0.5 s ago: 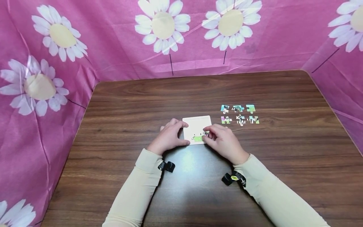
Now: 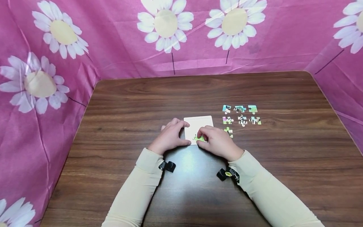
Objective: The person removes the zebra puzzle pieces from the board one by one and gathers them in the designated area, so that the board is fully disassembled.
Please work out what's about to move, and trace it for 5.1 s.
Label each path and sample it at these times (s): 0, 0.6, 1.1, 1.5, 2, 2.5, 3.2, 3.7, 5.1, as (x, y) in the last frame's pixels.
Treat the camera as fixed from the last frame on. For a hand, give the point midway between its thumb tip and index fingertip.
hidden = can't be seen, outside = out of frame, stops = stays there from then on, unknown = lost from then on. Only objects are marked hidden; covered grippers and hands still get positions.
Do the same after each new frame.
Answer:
green edge puzzle piece with zebra legs: (199, 138) (200, 139) (201, 141) (202, 140) (200, 136) (199, 139) (198, 140) (206, 134) (240, 134)
right hand: (201, 140) (201, 141) (202, 144) (204, 143) (199, 138) (204, 142) (204, 142) (212, 134) (247, 135)

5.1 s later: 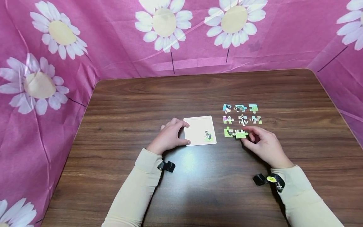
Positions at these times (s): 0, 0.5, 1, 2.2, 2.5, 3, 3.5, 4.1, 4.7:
right hand: (247, 135) (254, 135) (254, 134) (221, 140) (215, 138) (212, 139) (209, 138) stops

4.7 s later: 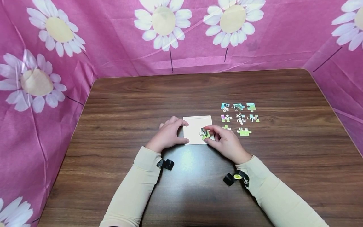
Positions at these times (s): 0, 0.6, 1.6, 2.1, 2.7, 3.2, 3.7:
green corner puzzle piece with zebra stripes: (205, 134) (205, 134) (211, 134) (222, 132) (232, 131) (239, 131) (243, 132)
right hand: (208, 135) (209, 135) (217, 137) (226, 134) (239, 134) (245, 132) (249, 133)

